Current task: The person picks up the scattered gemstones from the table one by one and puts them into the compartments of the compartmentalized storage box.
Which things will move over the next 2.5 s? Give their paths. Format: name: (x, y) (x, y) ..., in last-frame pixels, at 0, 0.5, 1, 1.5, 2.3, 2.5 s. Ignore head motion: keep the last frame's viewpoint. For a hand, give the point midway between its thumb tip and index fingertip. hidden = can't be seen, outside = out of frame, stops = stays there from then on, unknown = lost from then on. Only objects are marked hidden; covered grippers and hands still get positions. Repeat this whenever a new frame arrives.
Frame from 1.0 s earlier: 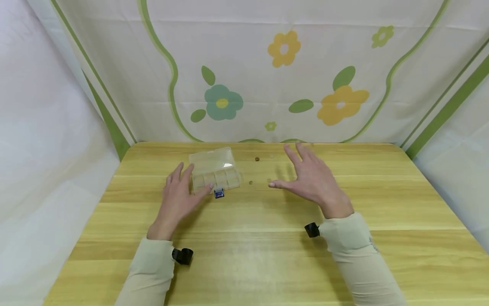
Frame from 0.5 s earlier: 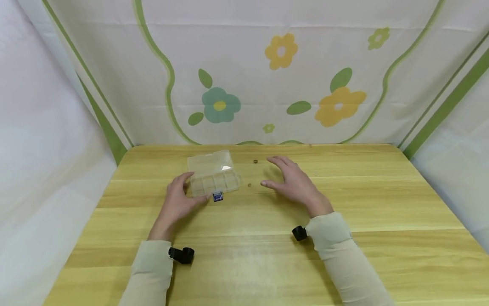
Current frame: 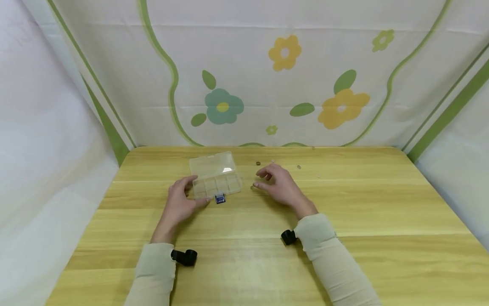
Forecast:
small amber gemstone: (252, 187) (251, 188) (251, 188) (248, 187) (241, 184) (239, 185)
right hand: (256, 181) (251, 187) (251, 188) (248, 185) (240, 182) (238, 184)

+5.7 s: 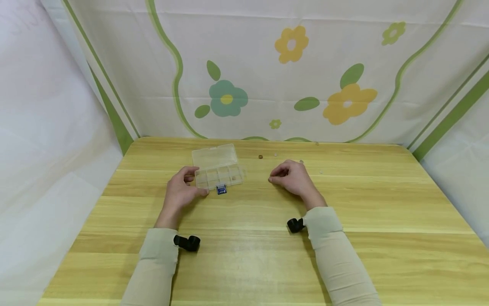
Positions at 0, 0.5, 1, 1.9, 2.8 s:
small pale gemstone: (269, 180) (267, 177) (262, 173) (247, 167) (236, 167)
right hand: (270, 178) (267, 175) (263, 172) (248, 166) (236, 166)

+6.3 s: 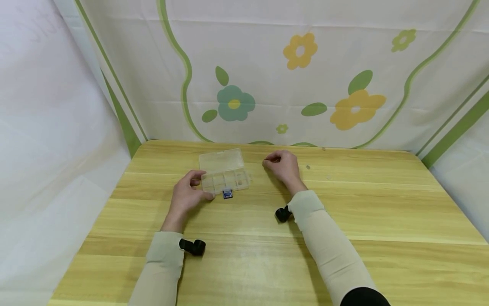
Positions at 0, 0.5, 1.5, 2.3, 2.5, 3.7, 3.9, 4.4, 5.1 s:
dark brown gemstone: (264, 162) (257, 164) (234, 168) (231, 171) (231, 171) (231, 176) stops
right hand: (265, 162) (257, 163) (234, 169) (231, 173) (231, 173) (252, 163) (260, 161) (277, 158) (287, 158)

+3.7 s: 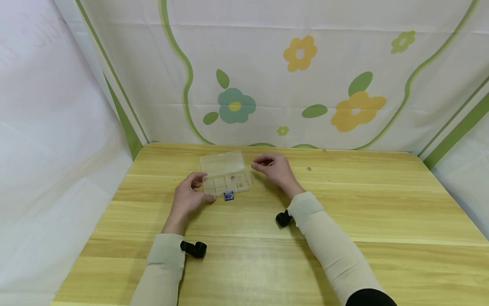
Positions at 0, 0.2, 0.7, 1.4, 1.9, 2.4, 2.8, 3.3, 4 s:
tiny clear gemstone: (283, 161) (283, 161) (283, 161) (283, 161) (282, 163) (283, 163) (281, 163) (276, 162) (263, 163)
right hand: (253, 165) (260, 163) (278, 160) (288, 160) (285, 162) (284, 162) (283, 161) (278, 161) (264, 163)

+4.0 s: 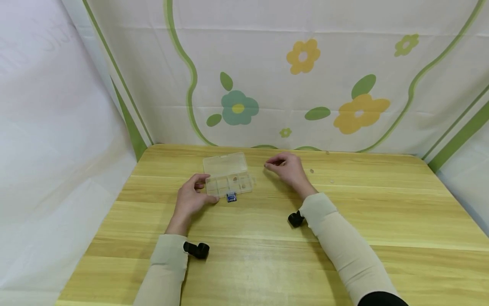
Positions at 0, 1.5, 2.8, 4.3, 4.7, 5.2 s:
tiny clear gemstone: (265, 165) (235, 180) (234, 187) stops
right hand: (266, 165) (236, 182) (245, 176) (301, 164) (310, 164) (315, 167)

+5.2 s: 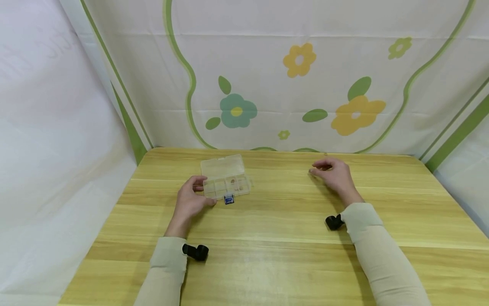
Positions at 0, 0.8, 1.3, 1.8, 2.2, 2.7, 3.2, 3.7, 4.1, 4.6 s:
small grey gemstone: (309, 173) (309, 174) (297, 169) (281, 169) (268, 170) (253, 172) (240, 176) (232, 181) (227, 184) (223, 188)
right hand: (313, 168) (312, 172) (299, 168) (284, 168) (270, 169) (254, 171) (240, 176) (233, 180) (228, 184) (223, 189)

